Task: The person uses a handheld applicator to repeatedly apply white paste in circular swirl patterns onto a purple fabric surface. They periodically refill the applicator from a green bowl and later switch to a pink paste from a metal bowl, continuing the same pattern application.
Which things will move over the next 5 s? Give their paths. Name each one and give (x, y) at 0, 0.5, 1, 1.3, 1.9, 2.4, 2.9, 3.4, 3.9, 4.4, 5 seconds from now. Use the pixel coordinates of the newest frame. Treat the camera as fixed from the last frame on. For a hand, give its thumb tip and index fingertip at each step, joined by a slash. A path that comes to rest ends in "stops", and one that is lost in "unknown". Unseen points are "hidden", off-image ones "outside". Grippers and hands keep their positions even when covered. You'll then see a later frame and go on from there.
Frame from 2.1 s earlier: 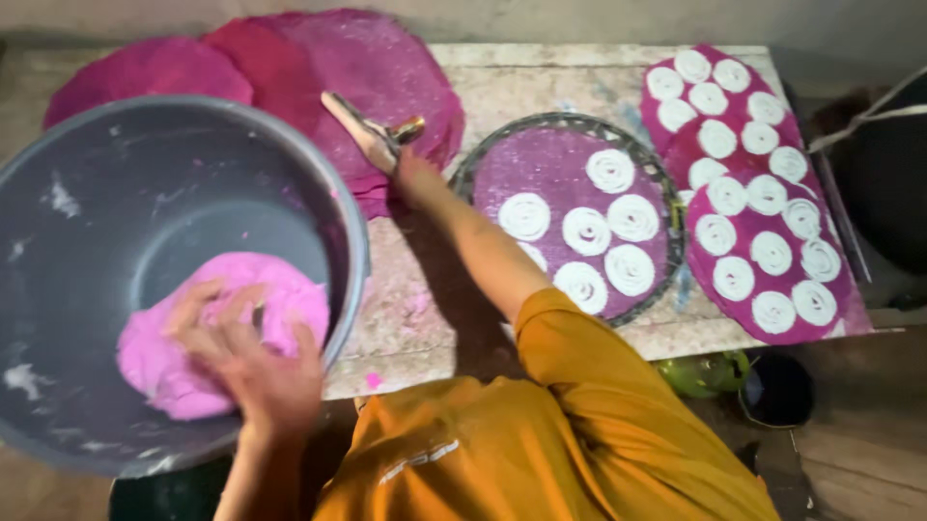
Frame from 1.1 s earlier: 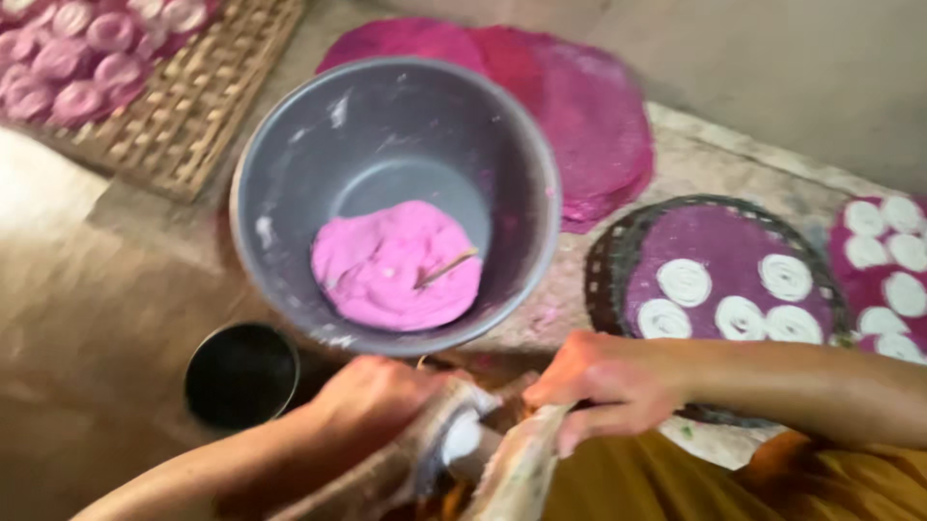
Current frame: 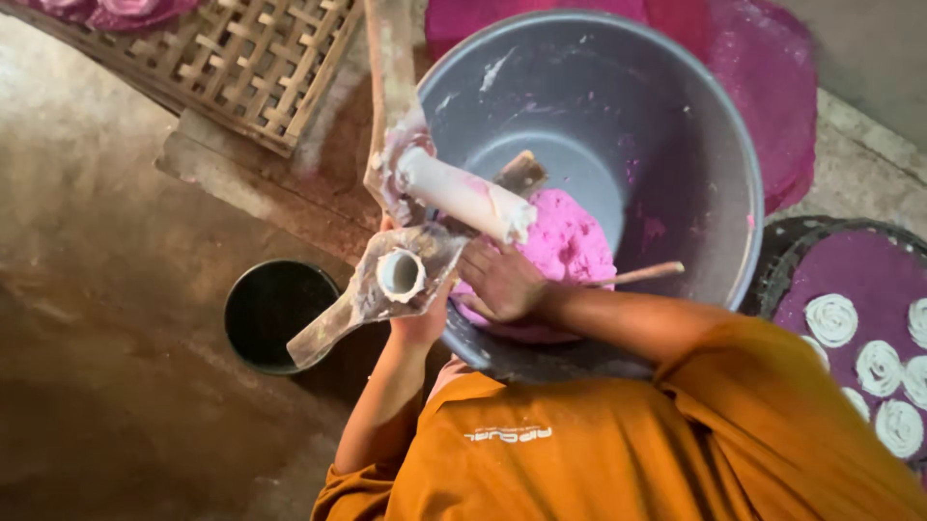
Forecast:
wooden hand press with copper nozzle: (406, 224) (427, 171) (433, 189) (433, 176) (536, 208) (488, 194) (495, 195) (523, 204) (471, 118) (414, 50) (850, 292)
thin wooden stick: (630, 276) (618, 261) (544, 238) (503, 225) (631, 213) (655, 212) (631, 224) (618, 230) (571, 233) (554, 239) (560, 248)
lump of pink dough: (543, 263) (526, 245) (534, 261) (539, 247) (605, 282) (696, 325) (696, 325) (696, 325) (576, 269) (545, 237) (505, 231)
left hand: (454, 266)/(417, 231) (463, 204)/(431, 160) (475, 218)/(435, 172) (479, 199)/(442, 156) (547, 242)/(525, 171) (521, 223)/(504, 177) (517, 214)/(509, 175) (537, 214)/(536, 176) (489, 139)/(470, 103) (453, 95)/(399, 49) (770, 341)/(797, 290)
right hand: (465, 303)/(460, 260) (598, 285)/(593, 273) (543, 199)/(543, 194) (538, 240)/(529, 236) (678, 219)/(656, 213) (728, 246)/(682, 227) (635, 254)/(622, 233) (577, 246)/(573, 226) (581, 246)/(565, 194) (573, 262)/(550, 222) outside/(884, 191)

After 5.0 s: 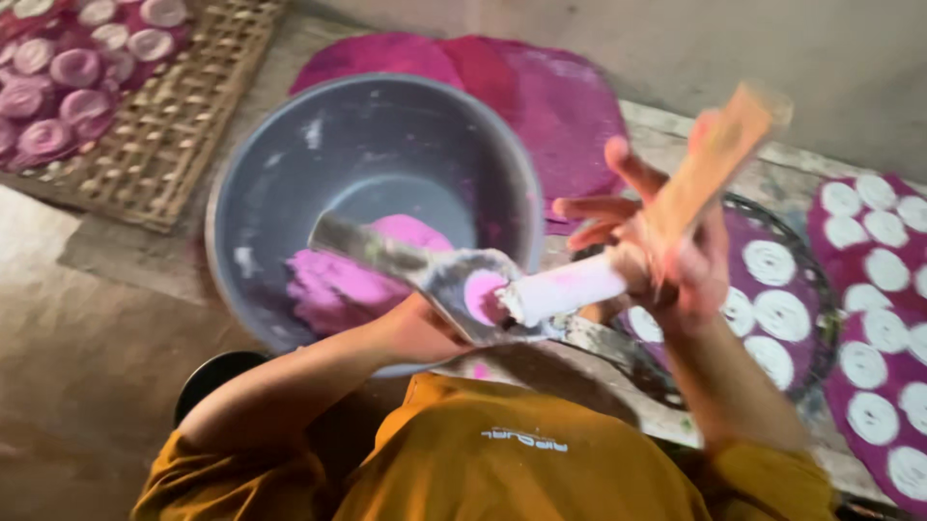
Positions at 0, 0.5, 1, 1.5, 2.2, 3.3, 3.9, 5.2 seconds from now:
wooden hand press with copper nozzle: (558, 282) (763, 344) (910, 322) (903, 259) (792, 259) (757, 229) (754, 225) (769, 206)
round dark basket tray with purple liner: (731, 304) (731, 304) (688, 301) (693, 299) (755, 273) stops
left hand: (507, 341)/(521, 289) (770, 390)/(790, 354) (660, 226)/(637, 195) (614, 331)/(587, 305) (721, 162)/(747, 171) (678, 145)/(698, 156) (675, 137)/(698, 147) (688, 170)/(710, 166)
right hand: (665, 197)/(565, 191) (809, 386)/(847, 305) outside/(846, 361) outside/(835, 294) (847, 291)/(803, 331) (809, 262)/(792, 305) (803, 256)/(785, 302) (828, 231)/(795, 258)

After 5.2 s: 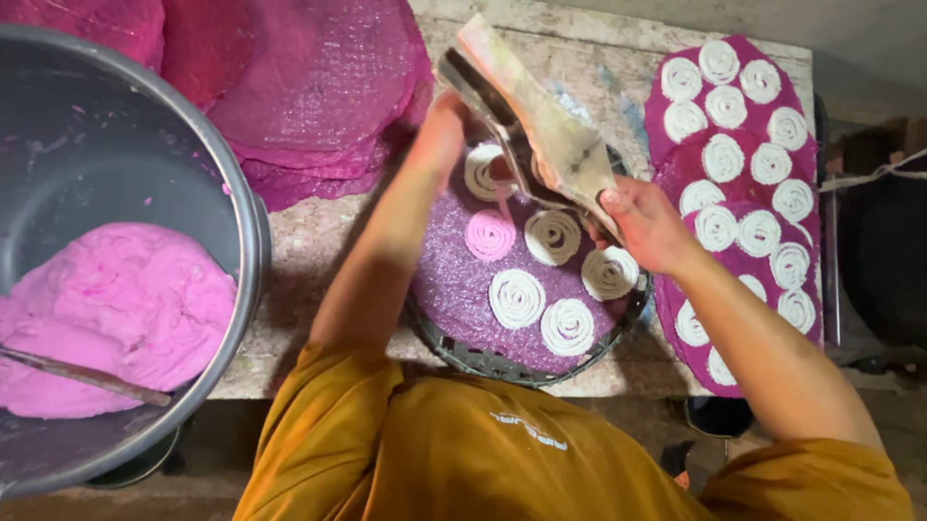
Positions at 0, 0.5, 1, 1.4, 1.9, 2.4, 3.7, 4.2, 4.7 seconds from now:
wooden hand press with copper nozzle: (550, 152) (587, 148) (661, 238) (663, 262) (669, 263) (520, 272) (507, 256) (508, 260) (476, 253)
left hand: (466, 99)/(495, 87) (481, 171)/(481, 155) (461, 241)/(463, 214) (462, 255)/(462, 217) (445, 277)/(467, 243) (376, 179)/(421, 198) (361, 176)/(402, 201) (362, 177)/(398, 205) (325, 170)/(367, 194)
right hand: (606, 188)/(585, 211) (629, 194)/(602, 211) (699, 312)/(630, 282) (695, 331)/(624, 299) (700, 333)/(630, 302) (570, 276)/(575, 324) (570, 266)/(571, 286) (572, 270)/(576, 294) (539, 269)/(540, 292)

